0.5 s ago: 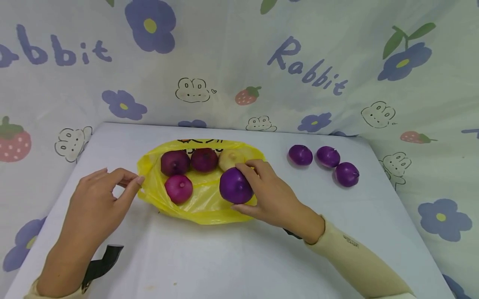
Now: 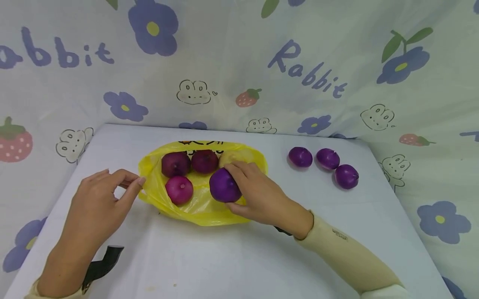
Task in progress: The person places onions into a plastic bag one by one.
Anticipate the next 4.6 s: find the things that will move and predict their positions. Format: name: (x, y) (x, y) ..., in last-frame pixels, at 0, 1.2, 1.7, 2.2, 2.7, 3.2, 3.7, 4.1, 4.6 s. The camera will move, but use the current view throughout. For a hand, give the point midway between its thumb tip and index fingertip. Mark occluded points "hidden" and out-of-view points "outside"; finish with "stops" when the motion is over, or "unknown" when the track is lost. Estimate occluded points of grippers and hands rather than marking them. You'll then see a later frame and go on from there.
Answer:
purple onion: (225, 185) (207, 185) stops
right hand: (217, 187) (200, 185) (202, 187) (206, 189) (218, 206) (222, 212) (228, 208) (236, 207) (252, 206)

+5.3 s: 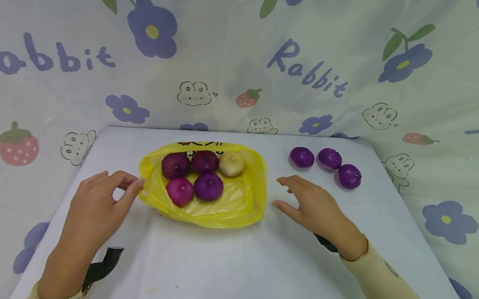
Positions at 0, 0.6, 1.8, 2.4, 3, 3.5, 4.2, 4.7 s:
right hand: (269, 194) (285, 184) (303, 165) (297, 157) (294, 153) (295, 154) stops

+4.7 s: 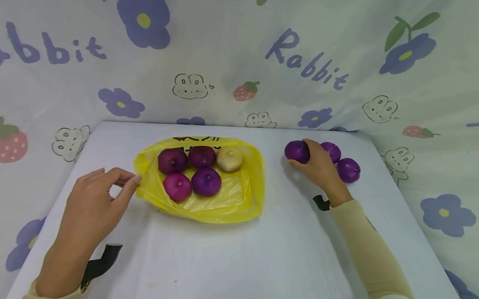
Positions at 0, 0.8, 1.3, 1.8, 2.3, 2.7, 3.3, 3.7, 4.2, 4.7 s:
purple onion: (297, 153) (288, 155) (275, 161) (250, 173) (235, 177) stops
right hand: (291, 151) (279, 155) (265, 163) (240, 175) (223, 180) stops

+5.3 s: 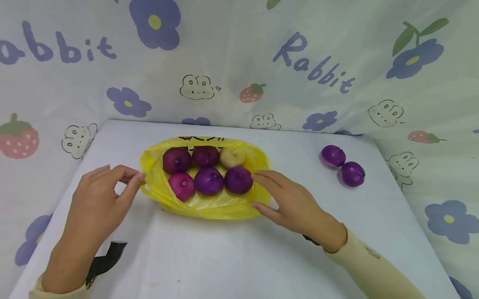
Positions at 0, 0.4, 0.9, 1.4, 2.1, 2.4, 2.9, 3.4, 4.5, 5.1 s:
right hand: (244, 192) (270, 183) (302, 166) (321, 162) (338, 162) (345, 165) (349, 170) stops

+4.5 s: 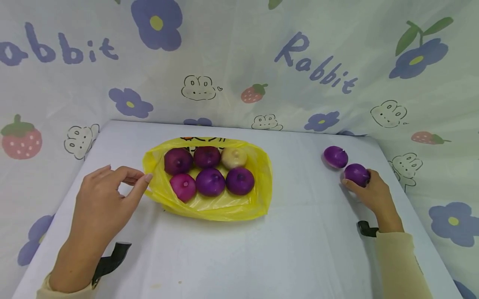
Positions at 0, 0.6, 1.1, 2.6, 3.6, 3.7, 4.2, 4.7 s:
purple onion: (356, 175) (358, 174) (350, 170) (289, 169) (226, 185) (221, 188) (210, 201) (209, 207)
right hand: (352, 176) (351, 174) (342, 170) (284, 174) (218, 188) (213, 192) (202, 204) (201, 211)

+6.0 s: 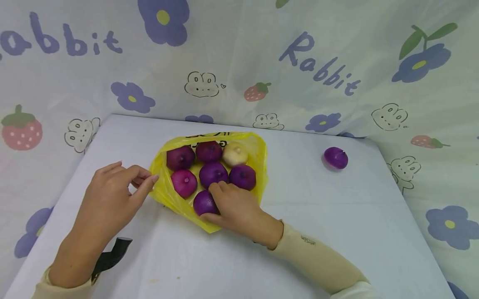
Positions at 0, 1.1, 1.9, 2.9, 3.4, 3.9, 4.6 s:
right hand: (199, 209) (197, 209) (204, 206) (251, 195) (276, 186) (299, 171) (319, 158)

